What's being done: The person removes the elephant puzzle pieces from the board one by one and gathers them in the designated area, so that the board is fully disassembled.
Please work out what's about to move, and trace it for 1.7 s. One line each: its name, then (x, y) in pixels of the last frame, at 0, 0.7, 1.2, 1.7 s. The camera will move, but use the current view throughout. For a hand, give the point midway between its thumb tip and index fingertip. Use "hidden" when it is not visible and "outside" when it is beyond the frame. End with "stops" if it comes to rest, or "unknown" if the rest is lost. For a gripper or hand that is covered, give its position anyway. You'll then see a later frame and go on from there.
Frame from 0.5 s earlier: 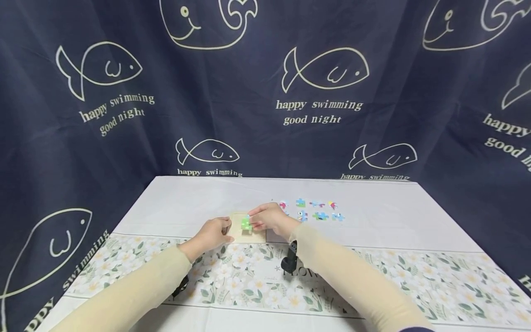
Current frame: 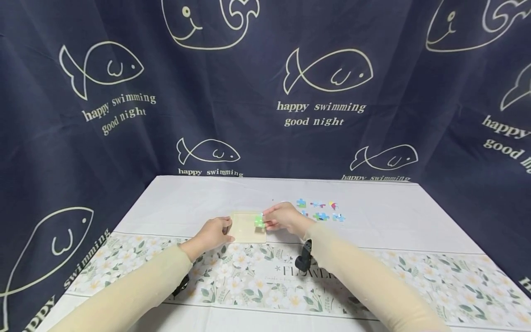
green puzzle piece: (260, 220) (282, 225) (286, 230) (286, 231)
right hand: (267, 219) (288, 223) (294, 229) (295, 229)

